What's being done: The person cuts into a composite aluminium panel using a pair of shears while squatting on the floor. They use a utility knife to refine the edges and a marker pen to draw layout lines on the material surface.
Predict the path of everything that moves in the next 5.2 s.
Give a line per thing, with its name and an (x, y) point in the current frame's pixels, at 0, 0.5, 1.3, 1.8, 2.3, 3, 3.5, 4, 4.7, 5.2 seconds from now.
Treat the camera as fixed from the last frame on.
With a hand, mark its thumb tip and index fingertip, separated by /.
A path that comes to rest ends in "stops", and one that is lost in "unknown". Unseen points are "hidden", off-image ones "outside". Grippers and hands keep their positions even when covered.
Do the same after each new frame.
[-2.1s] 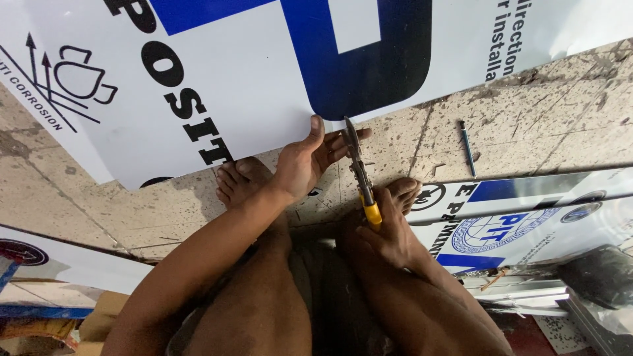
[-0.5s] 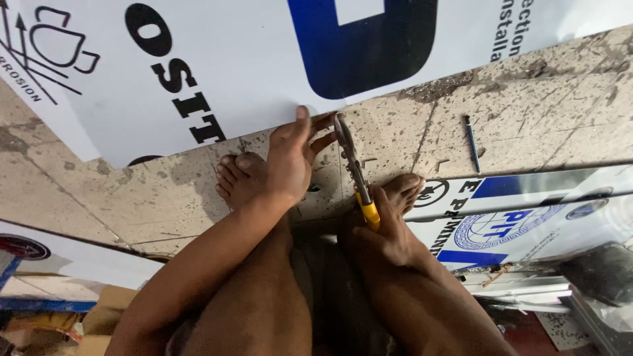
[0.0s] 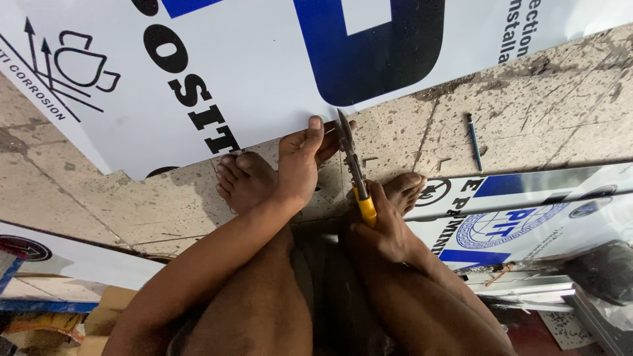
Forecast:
large white printed composite panel: (282, 59) (286, 62) (284, 64) (287, 66) (285, 67) (284, 37) (364, 4) outside (366, 39) (383, 61)
yellow-handled shears: (356, 171) (356, 170) (354, 170) (354, 171) (351, 168) (449, 176) (540, 182) (538, 184) stops
blue pencil: (475, 142) (475, 142) (475, 142) (475, 142) (475, 142) (475, 142) (475, 142) (475, 142) (475, 142) (505, 173)
left hand: (322, 118)/(344, 117) (321, 116)/(343, 117) (320, 119)/(341, 118) (312, 118)/(315, 157) (315, 115)/(324, 157) (308, 96)/(308, 103) (302, 70)/(281, 76) (291, 75)/(284, 83) (176, 71)/(150, 66) (131, 89)/(124, 105)
right hand: (353, 225)/(359, 179) (352, 226)/(358, 182) (354, 220)/(363, 194) (351, 224)/(357, 188) (351, 218)/(358, 186) (411, 216)/(442, 188) (494, 193)/(535, 201) (502, 195)/(544, 204) (478, 170)/(507, 162) (497, 166)/(494, 161)

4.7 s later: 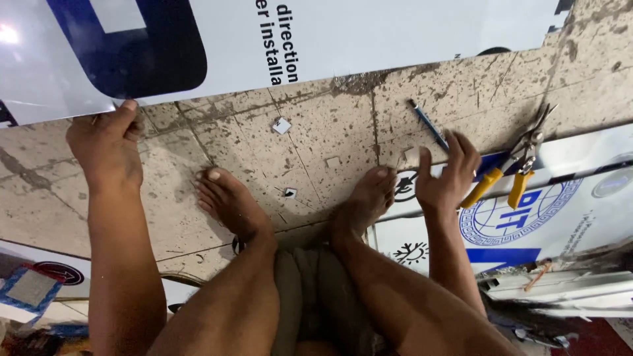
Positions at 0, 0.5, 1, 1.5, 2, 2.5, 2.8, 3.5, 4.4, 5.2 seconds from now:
large white printed composite panel: (237, 44) outside stops
blue pencil: (428, 124) (462, 149) (462, 82) (389, 139) (358, 175) stops
small white square offcut: (282, 126) (282, 126) (282, 126) (282, 126) (282, 126) (277, 136) (325, 93) (320, 89) (526, 67) (525, 70)
left hand: (136, 104)/(114, 103) (112, 125)/(106, 138) (312, 99)/(307, 43) (317, 87)/(322, 32) (262, 83)/(265, 53) (266, 86)/(268, 56) (263, 86)/(265, 57) (260, 82)/(263, 58) (278, 84)/(271, 57) (274, 87)/(269, 59)
right hand: (426, 149)/(451, 136) (451, 144)/(448, 139) (488, 74)/(418, 92) (387, 144)/(400, 151) (278, 141)/(290, 123) (275, 135)/(277, 122) (317, 92)/(318, 83) (318, 89)/(318, 92) (527, 74)/(536, 69) (527, 74)/(543, 68)

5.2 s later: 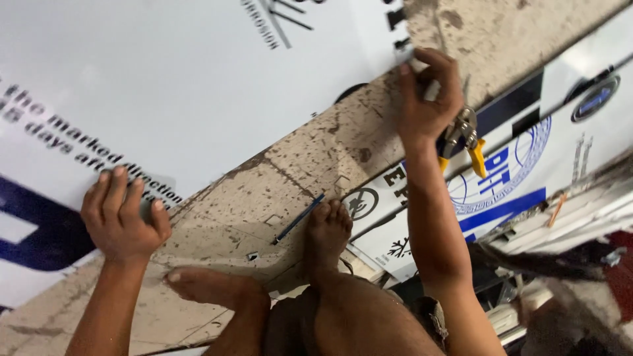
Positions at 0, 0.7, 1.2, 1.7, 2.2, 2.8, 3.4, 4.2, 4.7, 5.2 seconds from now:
small white square offcut: (408, 55) (405, 50) (415, 56) (410, 54) (425, 67) stops
small black-and-white square offcut: hidden hidden hidden hidden hidden (349, 184) (379, 174) (407, 47) (409, 45) (350, 82)
right hand: (407, 63)/(416, 57) (407, 57)/(416, 46) (406, 55)/(426, 55) (402, 61)/(420, 66) (396, 93)/(421, 82) (362, 182)/(355, 183) (377, 169)/(379, 169) (414, 62)/(422, 51) (413, 63)/(419, 47) (361, 97)/(356, 79)

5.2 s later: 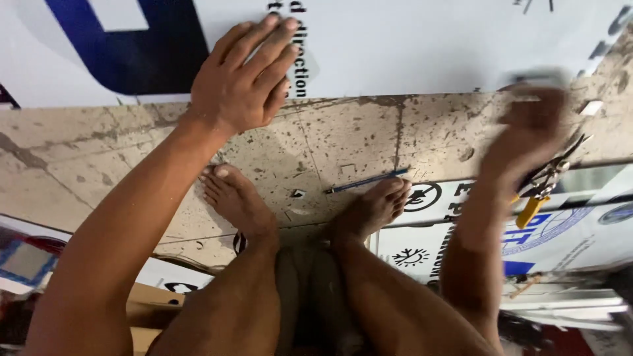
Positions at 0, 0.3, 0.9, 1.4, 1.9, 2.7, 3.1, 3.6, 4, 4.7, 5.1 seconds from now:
blue pencil: (368, 180) (368, 180) (368, 180) (368, 180) (368, 180) (360, 185) (360, 184) (362, 183) (361, 181) (484, 98) (441, 48)
small black-and-white square offcut: (529, 78) (358, 89) (357, 85) (363, 79) (359, 81) (356, 85) (354, 85) (356, 85) (358, 83) (357, 82) (349, 93)
left hand: (292, 81)/(301, 44) (292, 78)/(300, 43) (322, 84)/(325, 57) (348, 88)/(354, 87) (360, 93)/(359, 87) (358, 94)/(361, 92) (355, 94)/(359, 92) (352, 93)/(359, 90) (345, 87)/(361, 88) (354, 93)/(354, 84) (346, 94)/(342, 102)
right hand: (523, 98)/(543, 78) (351, 99)/(367, 81) (353, 95)/(368, 78) (375, 89)/(370, 85) (419, 110)/(432, 92) (379, 177)/(373, 179) (388, 179)/(373, 178) (382, 172)/(375, 179) (386, 175)/(375, 179) (447, 74)/(443, 80) (366, 57)/(386, 50)

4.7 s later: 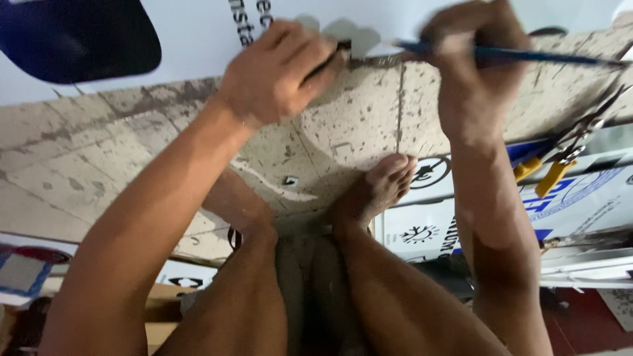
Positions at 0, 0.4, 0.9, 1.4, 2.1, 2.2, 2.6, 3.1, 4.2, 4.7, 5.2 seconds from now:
large white printed composite panel: (218, 36) (218, 36) (218, 36) (218, 36) (218, 36) (218, 36) (218, 36) outside outside outside outside
yellow-handled shears: (564, 150) (564, 150) (564, 150) (564, 150) (564, 150) (564, 150) (564, 150) (566, 146) (375, 128) stops
blue pencil: (504, 54) outside (427, 15) (426, 30) (497, 114) (430, 132) (328, 140) stops
small black-and-white square offcut: (343, 47) (334, 62) (332, 58) (333, 61) (327, 131) stops
left hand: (339, 62)/(337, 50) (329, 64)/(325, 74) (333, 55)/(327, 66) (335, 53)/(330, 61) (333, 154)/(324, 152) (323, 166)/(313, 165) (291, 109)/(284, 77) (302, 87)/(297, 105) (361, 62)/(338, 39) (362, 57)/(339, 35) (359, 57)/(337, 33)
right hand: (456, 26)/(450, 34) (346, 12)/outside (339, 11)/(367, 6) (337, 18)/(368, 16) (433, 101)/(445, 103) (390, 138)/(398, 134) (446, 156)/(470, 138) (505, 169)/(582, 169) (371, 198)/(373, 157) (374, 192)/(379, 144) (369, 186)/(375, 144)

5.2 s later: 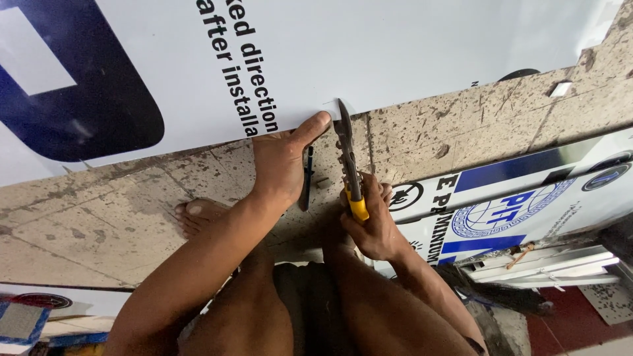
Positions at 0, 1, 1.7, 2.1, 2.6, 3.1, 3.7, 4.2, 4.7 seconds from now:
large white printed composite panel: (257, 65) (260, 68) (260, 66) (261, 66) (264, 68) (257, 69) (232, 100) outside outside
yellow-handled shears: (349, 163) (344, 176) (344, 170) (343, 166) (342, 166) (344, 185) (473, 173) (476, 178) (451, 229)
left hand: (329, 117)/(309, 98) (309, 117)/(299, 100) (313, 123)/(300, 106) (311, 122)/(297, 105) (310, 120)/(298, 104) (301, 125)/(295, 110) (239, 132)/(245, 147) (246, 132)/(238, 117) (234, 164)/(247, 166)
right hand: (350, 216)/(352, 179) (336, 234)/(343, 184) (339, 221)/(347, 186) (336, 219)/(342, 182) (336, 217)/(344, 183) (343, 249)/(345, 200) (435, 195)/(491, 183) (450, 182)/(491, 168) (349, 167)/(362, 140)

